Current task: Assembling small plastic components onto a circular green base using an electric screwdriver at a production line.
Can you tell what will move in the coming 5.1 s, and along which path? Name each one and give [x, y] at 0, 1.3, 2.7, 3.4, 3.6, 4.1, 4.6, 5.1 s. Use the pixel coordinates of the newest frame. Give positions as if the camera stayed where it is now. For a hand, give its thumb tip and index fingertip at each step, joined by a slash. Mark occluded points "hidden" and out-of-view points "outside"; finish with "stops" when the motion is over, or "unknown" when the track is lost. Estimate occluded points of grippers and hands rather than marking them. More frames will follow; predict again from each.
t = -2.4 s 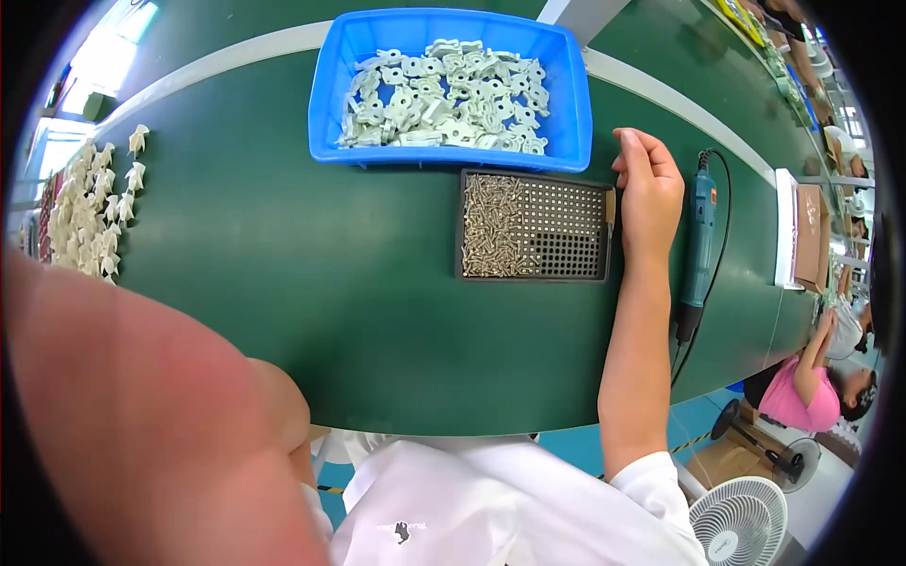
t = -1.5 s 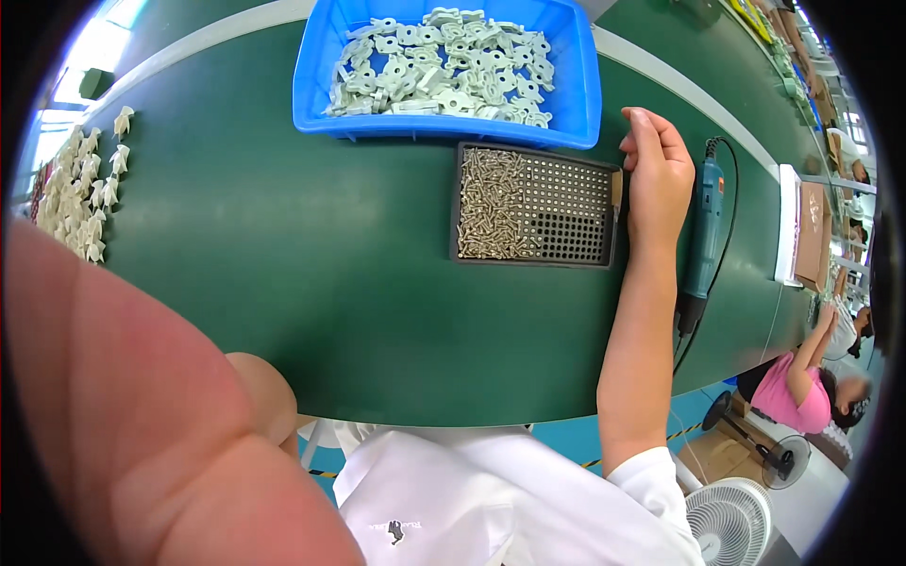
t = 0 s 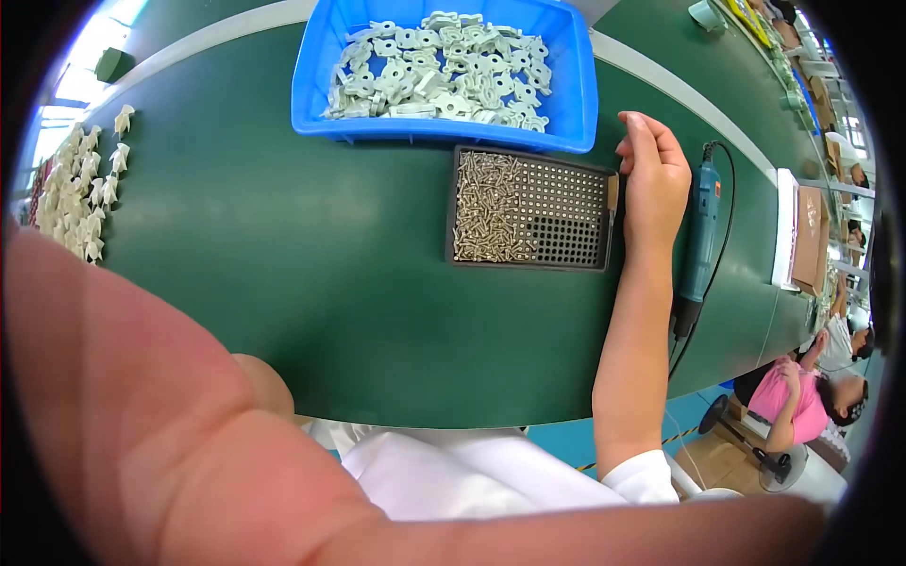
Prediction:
green cylindrical fan housing with red wire: [113, 65] [113, 65] [113, 65] [113, 65] [112, 81] [113, 132] [465, 276] [492, 337]
left hand: [133, 388]/[49, 282] [458, 103]/[450, 96] [474, 99]/[447, 103] [250, 6]/outside [186, 22]/[168, 5] [80, 122]/[120, 75] [440, 214]/[488, 225] [449, 253]/[444, 207]

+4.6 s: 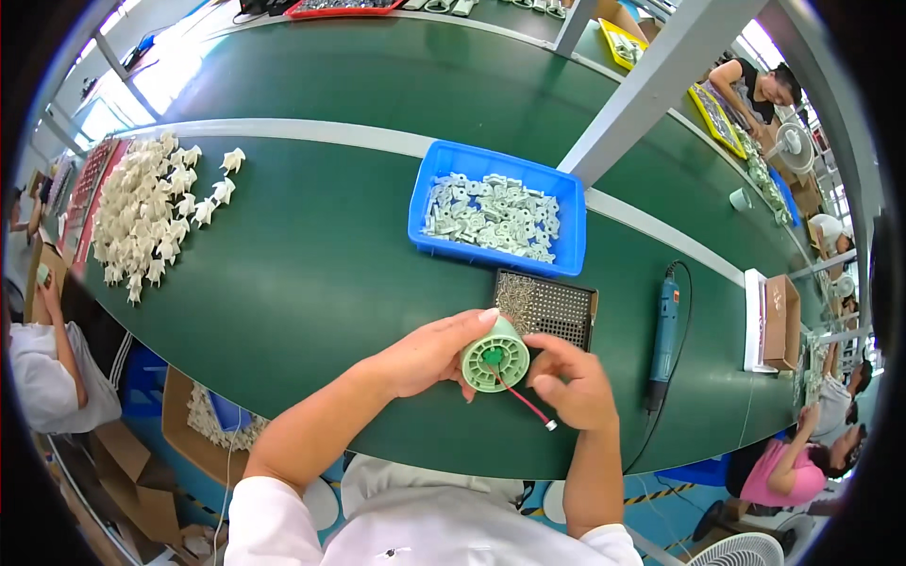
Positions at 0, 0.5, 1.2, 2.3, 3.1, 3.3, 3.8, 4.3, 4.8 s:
green cylindrical fan housing with red wire: [494, 358] [505, 404] [527, 401] [529, 400] [529, 401] [529, 403] [526, 401] [526, 392] [523, 392]
left hand: [487, 312]/[511, 327] [489, 337]/[487, 309] [505, 430]/[533, 373] [511, 430]/[538, 372] [511, 431]/[538, 372] [511, 438]/[536, 372] [510, 438]/[531, 379] [510, 436]/[519, 402] [508, 432]/[515, 410]
right hand: [531, 375]/[527, 339] [526, 406]/[519, 368] [543, 446]/[534, 461] [570, 432]/[548, 442] [535, 437]/[534, 428] [535, 449]/[537, 440] [521, 457]/[522, 452] [527, 448]/[555, 418] [516, 435]/[520, 427]

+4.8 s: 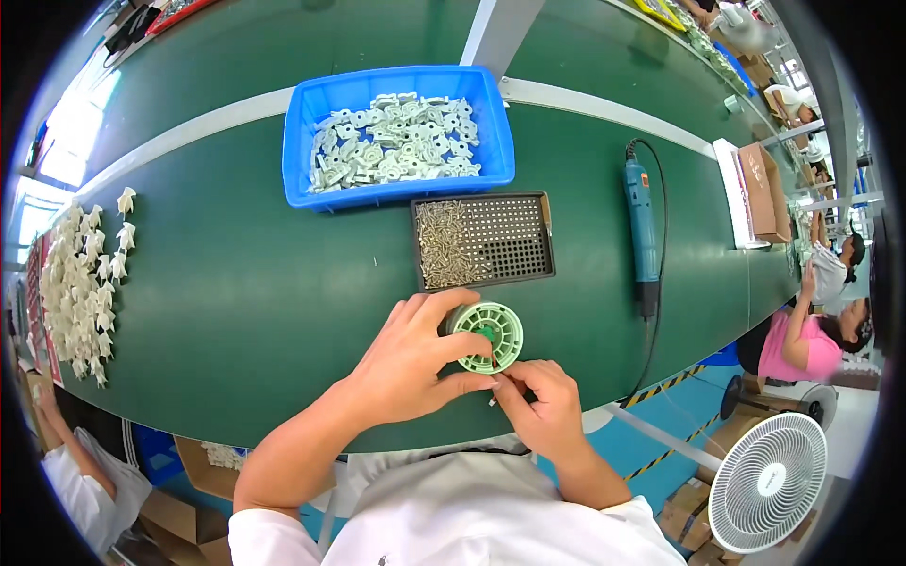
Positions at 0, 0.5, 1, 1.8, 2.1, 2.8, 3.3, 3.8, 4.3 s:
small pale green plastic cap: hidden hidden hidden [433, 207] [397, 338] [379, 310] [394, 331] [486, 333] [493, 331]
left hand: [483, 386]/[482, 359] [480, 386]/[479, 333] [431, 306]/[427, 280] [414, 213]/[413, 198] [391, 358]/[399, 344] [380, 334]/[367, 309] [397, 347]/[384, 327] [471, 354]/[470, 321] [473, 336]/[466, 304]
right hand: [496, 385]/[497, 374] [502, 379]/[503, 370] [547, 341]/[546, 338] [533, 339]/[535, 340] stops

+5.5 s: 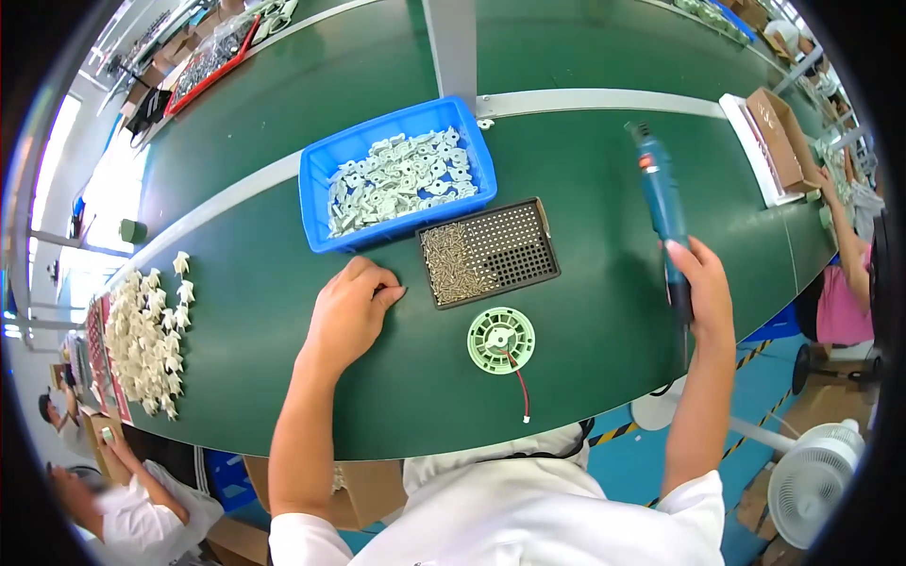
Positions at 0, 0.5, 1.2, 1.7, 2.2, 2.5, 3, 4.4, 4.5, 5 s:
green cylindrical fan housing with red wire: [501, 340] [501, 340] [501, 340] [503, 340] [510, 341] [516, 343] hidden [497, 343] [335, 252] [245, 18]
teal electric screwdriver: [665, 219] [791, 372] [767, 393] [772, 365] [676, 368] [583, 354] [560, 350] [687, 223] [682, 241] [651, 244]
small pale green plastic cap: [500, 338] [500, 338] [500, 338] [505, 340] [508, 341] [506, 340] hidden [471, 343] [336, 248] hidden
small metal screw: hidden hidden [555, 418] [567, 385] [507, 343] [467, 326] hidden hidden hidden hidden
left hand: [398, 296]/[391, 284] [533, 407]/[527, 375] [556, 425]/[553, 396] [503, 391]/[501, 341] [511, 383]/[512, 342] [513, 382]/[512, 340] unknown
right hand: [672, 248]/[666, 243] [842, 403]/[827, 286] [822, 435]/[812, 325] [846, 397]/[805, 250] [794, 437]/[715, 288] [690, 475]/[596, 301] [660, 457]/[561, 295] [711, 213]/[662, 204] [671, 260]/[667, 242] [644, 279]/[666, 248]

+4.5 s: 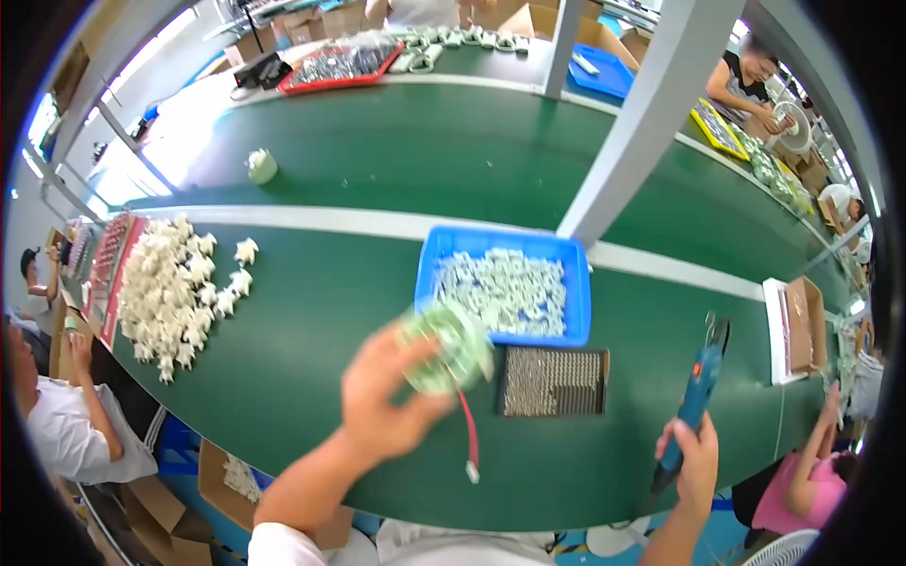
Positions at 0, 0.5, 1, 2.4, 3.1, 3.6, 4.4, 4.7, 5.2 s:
green cylindrical fan housing with red wire: [446, 348] [425, 129] [561, 123] stops
green cylindrical fan housing with red wire: [262, 167] [262, 167] [271, 164] [503, 448] [507, 447] [506, 446] [508, 456] [506, 453] [522, 478]
teal electric screwdriver: [694, 408] [667, 398] [668, 391] [666, 404] stops
left hand: [454, 385]/[439, 332] [438, 132]/[408, 106] [285, 163]/[267, 161] [499, 418]/[528, 421] [503, 411]/[528, 423] [487, 401]/[526, 417] [503, 418]/[531, 432] [488, 405]/[530, 421] [512, 434]/[529, 430]
right hand: [681, 421]/[681, 405] [652, 429]/[677, 407] [654, 419]/[677, 402] [542, 481]/[536, 472] [527, 475]/[534, 465] [527, 496]/[530, 483] [530, 481]/[535, 471] [510, 486]/[515, 476] [498, 509]/[547, 447]

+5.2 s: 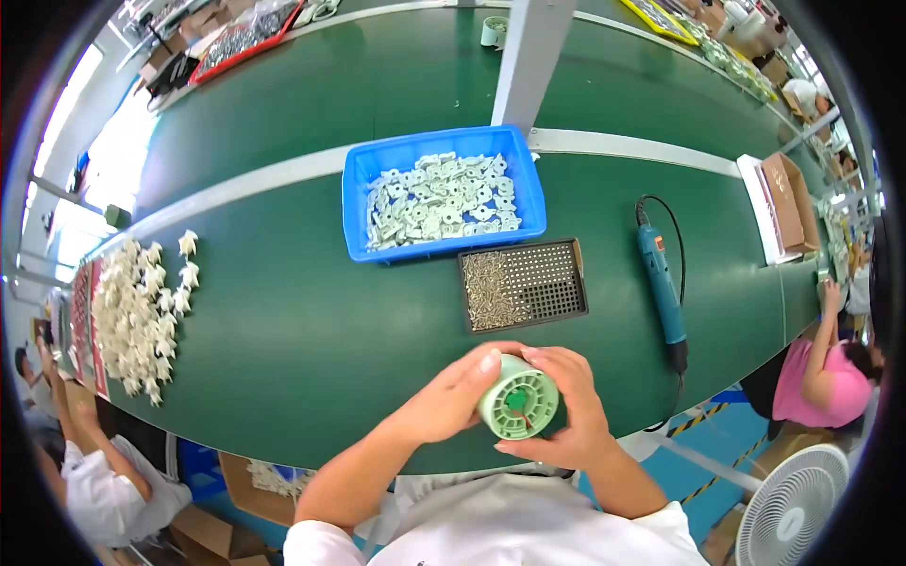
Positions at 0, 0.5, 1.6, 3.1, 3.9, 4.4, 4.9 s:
green cylindrical fan housing with red wire: [517, 399] [530, 378] [530, 382] [518, 389] [543, 384] stops
teal electric screwdriver: [662, 291] [662, 291] [662, 291] [662, 291] [755, 289] [702, 267] [690, 262]
small pale green plastic cap: hidden hidden [456, 378] [517, 389] [546, 387] stops
left hand: [493, 351]/[515, 343] [465, 199]/[461, 178] [445, 386]/[451, 363] [520, 387]/[503, 359] [524, 421]/[546, 396] [528, 416]/[546, 386] [529, 415]/[546, 385]
right hand: [502, 439]/[536, 357] [509, 413]/[550, 345] [514, 416]/[550, 348] [514, 421]/[539, 357] [782, 271]/[749, 241] [767, 334]/[690, 229] [750, 327]/[674, 231]

